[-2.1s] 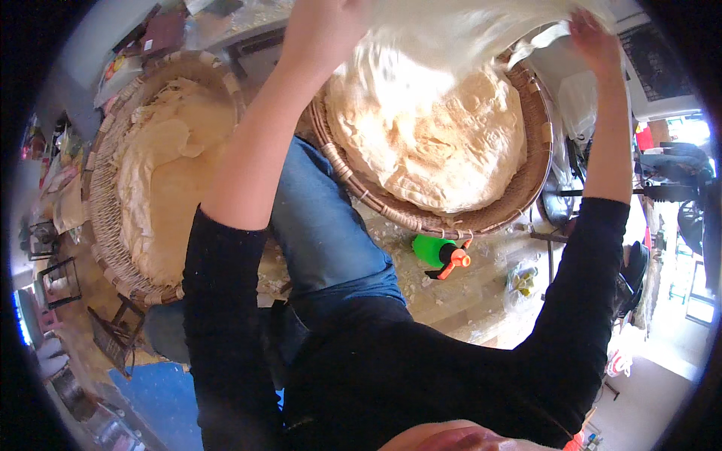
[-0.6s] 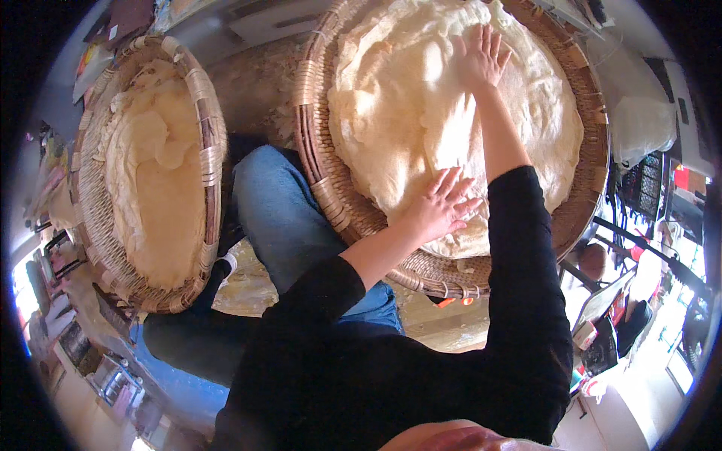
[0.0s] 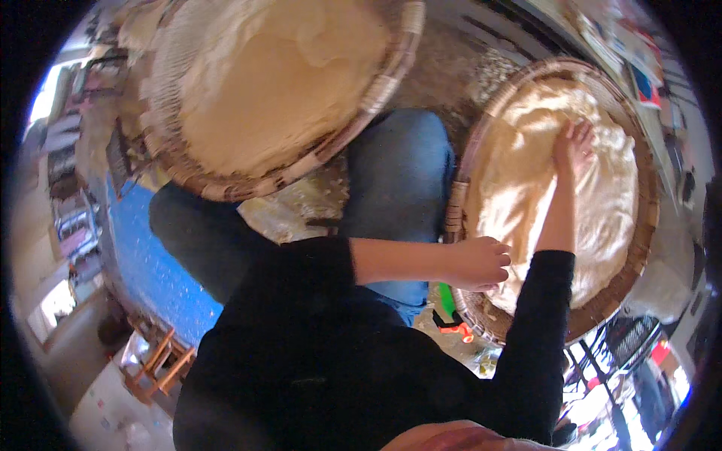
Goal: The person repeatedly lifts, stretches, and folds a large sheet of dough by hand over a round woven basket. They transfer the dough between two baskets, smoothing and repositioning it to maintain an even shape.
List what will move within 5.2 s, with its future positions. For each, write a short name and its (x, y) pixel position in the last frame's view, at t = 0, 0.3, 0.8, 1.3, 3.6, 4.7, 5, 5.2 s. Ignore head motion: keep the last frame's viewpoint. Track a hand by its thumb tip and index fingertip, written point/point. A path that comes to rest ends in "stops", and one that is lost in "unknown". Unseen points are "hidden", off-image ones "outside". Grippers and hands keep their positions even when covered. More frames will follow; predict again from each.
thin pale dough sheet: (282, 68) (282, 68) (260, 73) (271, 81) (341, 127) (549, 222) (555, 208) (555, 208)
left hand: (487, 284)/(496, 272) (307, 130)/(307, 124) (288, 132)/(289, 131) (282, 103)/(284, 99) unknown
right hand: (564, 123)/(582, 119) (565, 126)/(584, 120) (339, 70)/(344, 58) (376, 26)/(376, 29) (654, 283)/(670, 259) (559, 288)/(569, 279) (537, 268)/(559, 261) (540, 271)/(563, 260)

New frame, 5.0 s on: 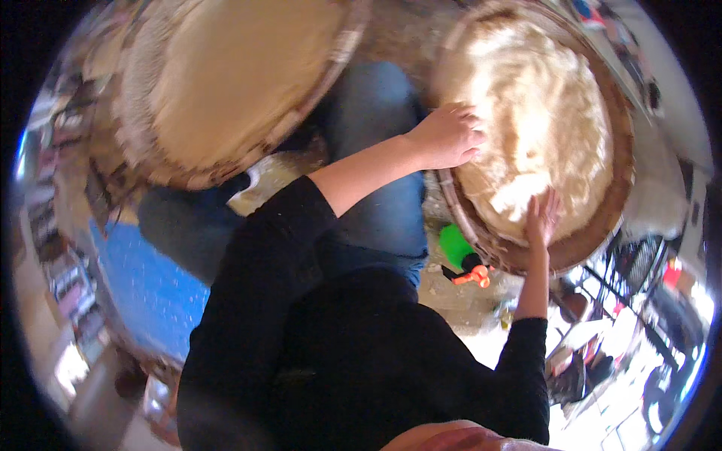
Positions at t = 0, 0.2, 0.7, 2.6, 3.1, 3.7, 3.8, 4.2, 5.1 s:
thin pale dough sheet: (243, 73) (243, 73) (241, 80) hidden (515, 104) (623, 122) (597, 116) (539, 118) (489, 85)
left hand: (474, 149)/(478, 139) (331, 86)/(333, 73) (251, 116)/(254, 111) (167, 77)/(195, 54) unknown
right hand: (531, 198)/(551, 187) (536, 200)/(554, 184) (341, 98)/(336, 86) unknown

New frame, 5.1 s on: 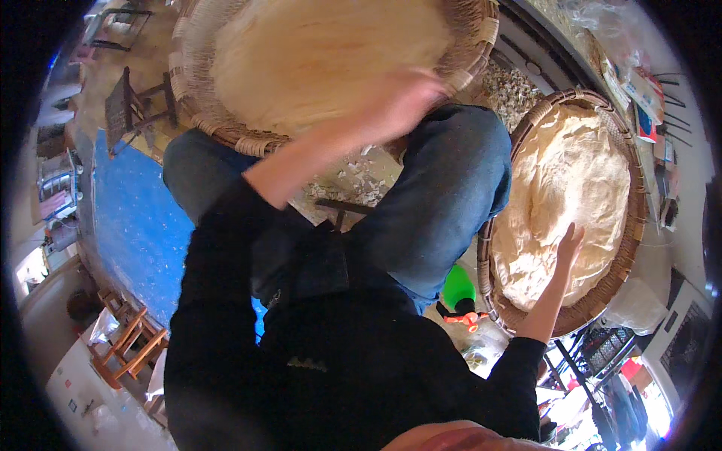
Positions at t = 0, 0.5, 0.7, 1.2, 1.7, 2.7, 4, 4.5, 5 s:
thin pale dough sheet: (327, 56) (327, 56) (321, 57) (324, 61) (328, 60) (318, 50) outside outside (557, 284)
left hand: (433, 105)/(437, 97) (329, 103)/(330, 95) (328, 108)/(333, 95) (301, 79)/(307, 65) (289, 88)/(295, 82) (298, 103)/(307, 91) (324, 93)/(326, 86) (428, 53)/outside (630, 116)/(618, 93)
right hand: (571, 221)/(582, 223) (407, 83)/(408, 65) (372, 91)/(374, 80) (378, 80)/(386, 72) (385, 55)/(380, 46) (362, 22)/(365, 26) unknown

